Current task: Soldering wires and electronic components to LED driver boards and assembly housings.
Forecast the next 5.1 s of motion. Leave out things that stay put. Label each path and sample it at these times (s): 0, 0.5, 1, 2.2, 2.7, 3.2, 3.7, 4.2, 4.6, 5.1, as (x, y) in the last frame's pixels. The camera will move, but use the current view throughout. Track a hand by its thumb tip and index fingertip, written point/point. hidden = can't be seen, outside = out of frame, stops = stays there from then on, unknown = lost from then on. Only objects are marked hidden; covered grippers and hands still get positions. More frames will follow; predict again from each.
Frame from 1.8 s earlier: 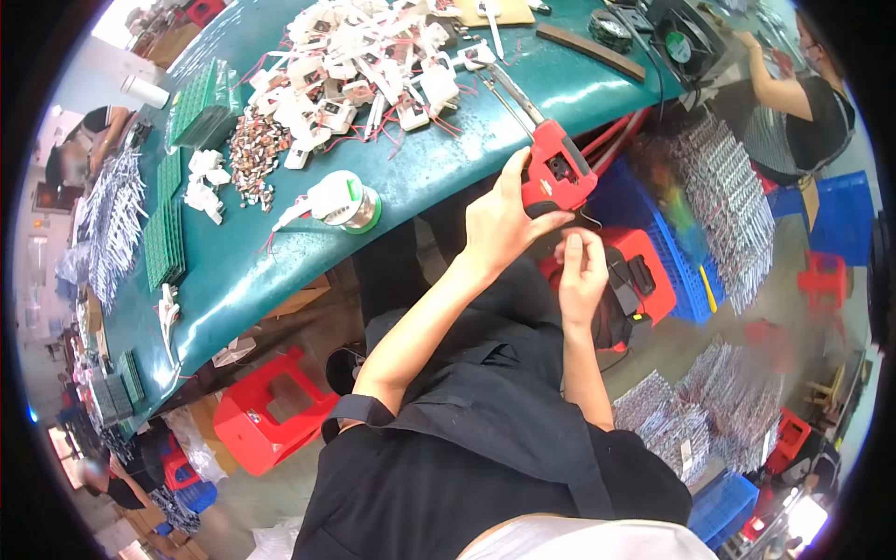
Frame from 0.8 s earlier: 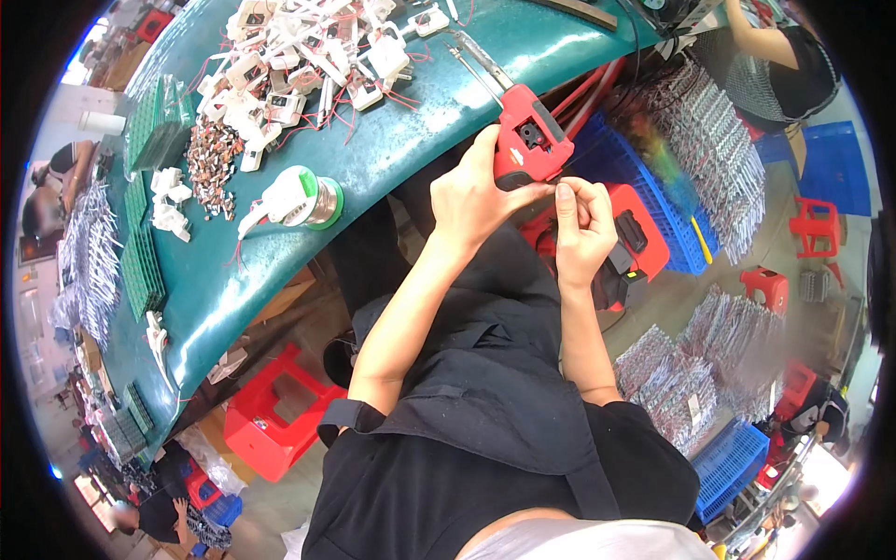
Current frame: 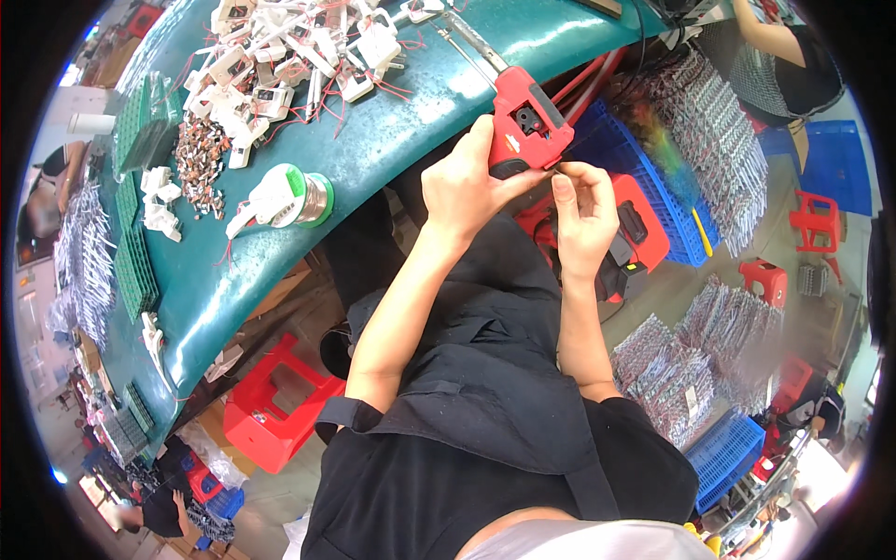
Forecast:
red soldering gun: (526, 119) (531, 125) (549, 126) (489, 163) (389, 125) (360, 134) (443, 160) (476, 153) (397, 145) (426, 199)
white wired housing with stem and LED board: (263, 197) (263, 197) (263, 197) (292, 206) (280, 225) (283, 229) (304, 248) (310, 248) (325, 237) (327, 241)
left hand: (544, 172)/(489, 116) (542, 174)/(498, 121) (558, 192)/(501, 106) (284, 206)/(277, 195) (224, 221)/(242, 203) (244, 215)/(248, 207) (283, 207)/(278, 206) (289, 210)/(272, 212) (299, 215)/(290, 218) (299, 210)/(289, 214)
right hand: (556, 173)/(561, 174) (555, 177)/(567, 183) (540, 199)/(543, 169) (491, 212)/(470, 152) (414, 149)/(363, 121) (360, 165)/(338, 106) (444, 205)/(417, 153) (453, 204)/(462, 152) (404, 186)/(388, 169) (400, 254)/(425, 218)

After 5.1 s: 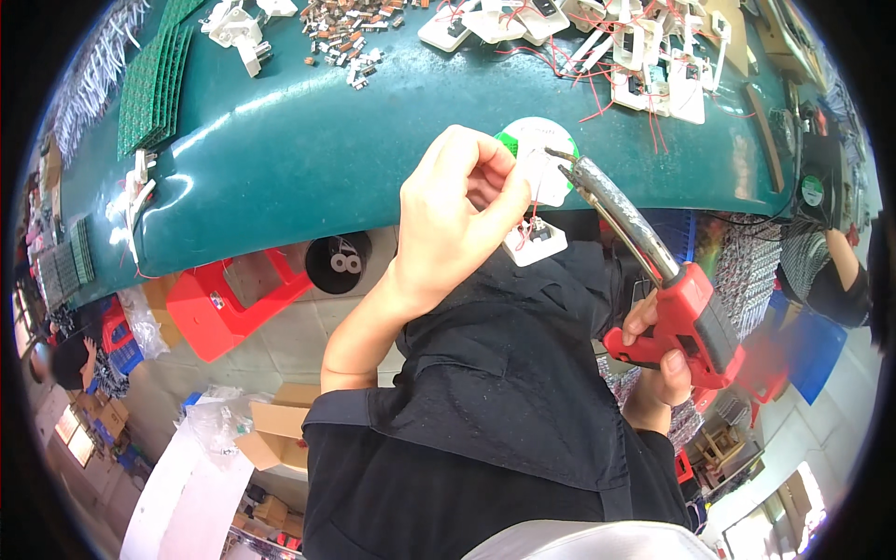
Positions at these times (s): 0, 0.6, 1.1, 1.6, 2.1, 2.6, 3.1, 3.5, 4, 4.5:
red soldering gun: (692, 316) (681, 322) (675, 320) (675, 319) (680, 322) (677, 319) (676, 325) (678, 326) (676, 326) (687, 331)
right hand: (672, 356)/(650, 298) (649, 365)/(649, 277) (641, 362)/(653, 268) (638, 356)/(651, 272) (645, 362)/(654, 278) (639, 357)/(648, 287) (636, 367)/(652, 281) (642, 367)/(657, 279) (636, 368)/(652, 278) (649, 372)/(655, 293)

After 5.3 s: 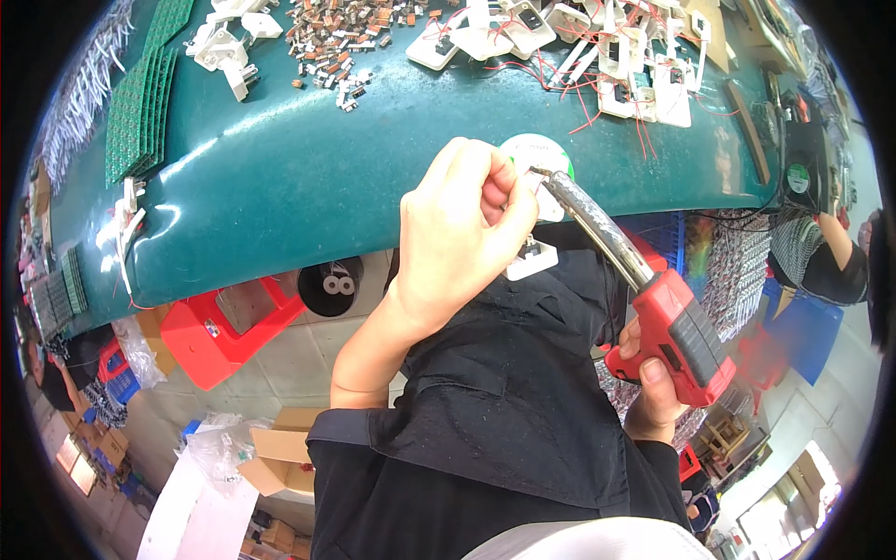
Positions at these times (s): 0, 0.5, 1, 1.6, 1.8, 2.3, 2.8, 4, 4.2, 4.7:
red soldering gun: (673, 329) (676, 330) (673, 328) (706, 327) (761, 291) (769, 158) (749, 199) (733, 182) (733, 183) (733, 175)
white wired housing with stem and LED board: (532, 256) (533, 255) (532, 255) (533, 253) (531, 252) (532, 250) (524, 256) (512, 259) (509, 257) (540, 239)
left hand: (530, 182)/(505, 185) (530, 184)/(508, 187) (529, 184)/(505, 187) (528, 183)/(508, 185) (511, 182)/(499, 179) (516, 184)/(501, 184) (511, 193)/(498, 194) (505, 200)/(489, 195) (502, 203)/(485, 194) (564, 291)/(504, 170)
right hand: (643, 370)/(651, 283) (642, 368)/(644, 296) (641, 368)/(649, 289) (685, 368)/(663, 310) (745, 302)/(739, 256) (762, 164)/(783, 141) (761, 221)/(750, 169) (741, 203)/(732, 150) (740, 205)/(733, 157) (738, 195)/(730, 150)

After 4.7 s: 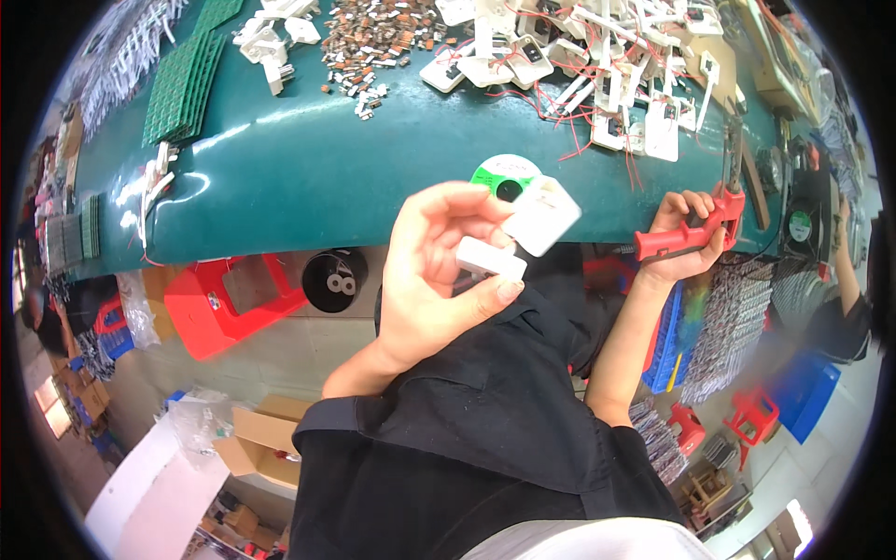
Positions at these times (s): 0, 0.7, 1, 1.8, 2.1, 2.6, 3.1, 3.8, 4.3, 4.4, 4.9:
red soldering gun: (722, 217) (712, 216) (716, 214) (745, 213) (755, 212) (806, 318) (804, 358) (713, 299) (579, 207) (571, 205) (568, 201)
white wired housing with stem and LED board: (501, 249) (130, 181) (146, 174) stops
white wired housing with stem and LED board: (445, 69) (445, 69) (445, 69) (409, 92) (378, 131) (355, 101) (435, 141) (505, 193) stops
left hand: (519, 297)/(478, 189) (139, 179)/(126, 170) (224, 105)/(219, 87) (425, 105)/(412, 80) (386, 137)/(356, 91) (325, 77)/(338, 50) (409, 131)/(398, 105) (405, 227)/(405, 210) (416, 202)/(418, 188) (415, 207)/(420, 192) (422, 208)/(429, 184)
right hand: (726, 237)/(722, 192) (718, 224)/(716, 186) (723, 231)/(723, 188) (762, 219)/(752, 194) (749, 208)/(737, 210) (798, 305)/(809, 268) (780, 337)/(808, 307) (637, 285)/(716, 233) (535, 216)/(613, 159) (529, 213)/(605, 156) (523, 215)/(601, 155)

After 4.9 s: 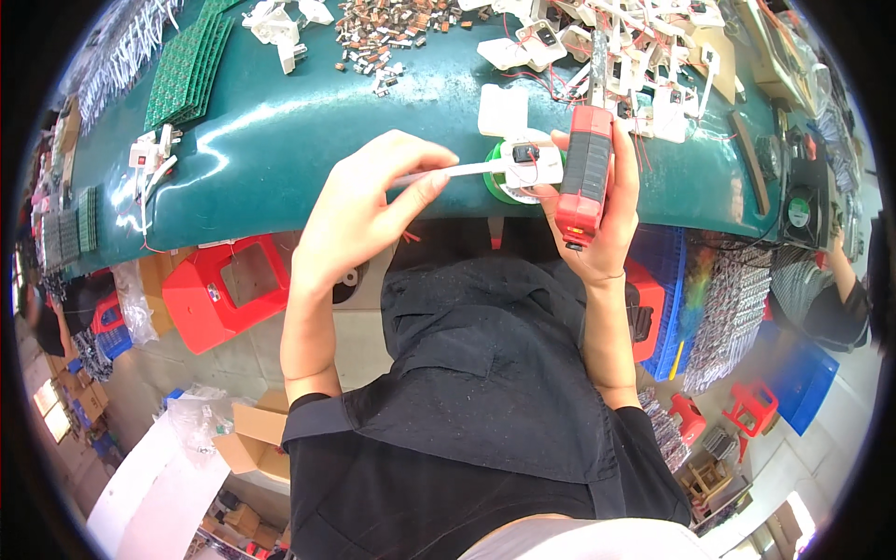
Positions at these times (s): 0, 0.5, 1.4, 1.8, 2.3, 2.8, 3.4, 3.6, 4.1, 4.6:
red soldering gun: (585, 168) (580, 177) (609, 209) (621, 223) (605, 219) (627, 211) (698, 265) (684, 219) (665, 199) (678, 310)
white wired housing with stem and LED board: (528, 161) (519, 168) (544, 205) (548, 207) (534, 209) (499, 214) (513, 221) (517, 237) (513, 205) (511, 222)
left hand: (439, 174)/(446, 150) (477, 115)/(506, 86) (496, 181)/(500, 158) (498, 192)/(520, 165) (511, 218)/(515, 205) (486, 178)/(489, 160) (503, 181)/(502, 163) (508, 197)/(514, 190) (508, 156)/(499, 145) (511, 170)/(496, 162)

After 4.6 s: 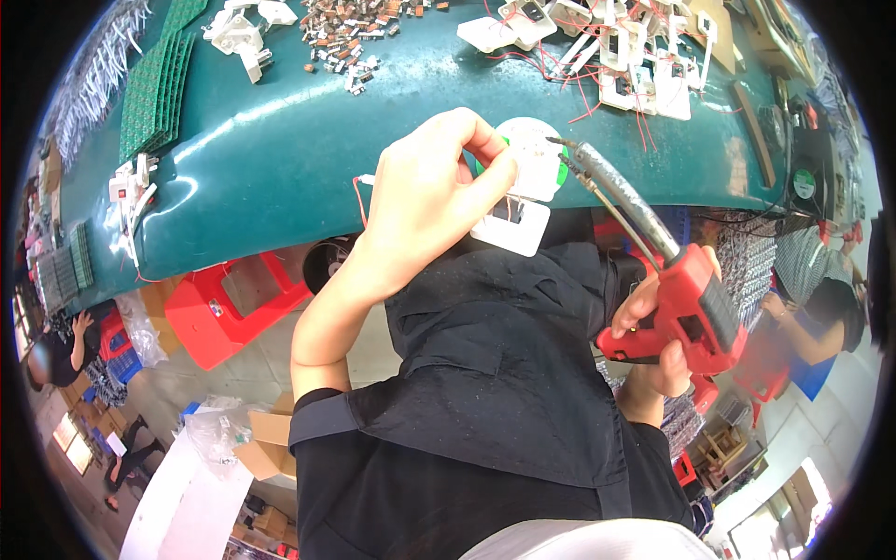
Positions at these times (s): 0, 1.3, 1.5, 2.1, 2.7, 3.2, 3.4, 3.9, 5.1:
red soldering gun: (692, 305) (681, 300) (680, 297) (678, 293) (677, 292) (778, 220) (771, 155) (736, 284) (680, 283)
white wired housing with stem and LED board: (511, 221) (503, 216) (504, 216) (513, 222) (513, 222) (492, 217) (499, 219) (511, 223) (520, 227)
right hand: (678, 353)/(696, 238) (648, 343)/(671, 234) (651, 340)/(673, 231) (640, 338)/(669, 230) (640, 338)/(667, 231) (758, 205)/(783, 183) (762, 152)/(793, 139) (717, 322)/(718, 233) (644, 320)/(669, 231)

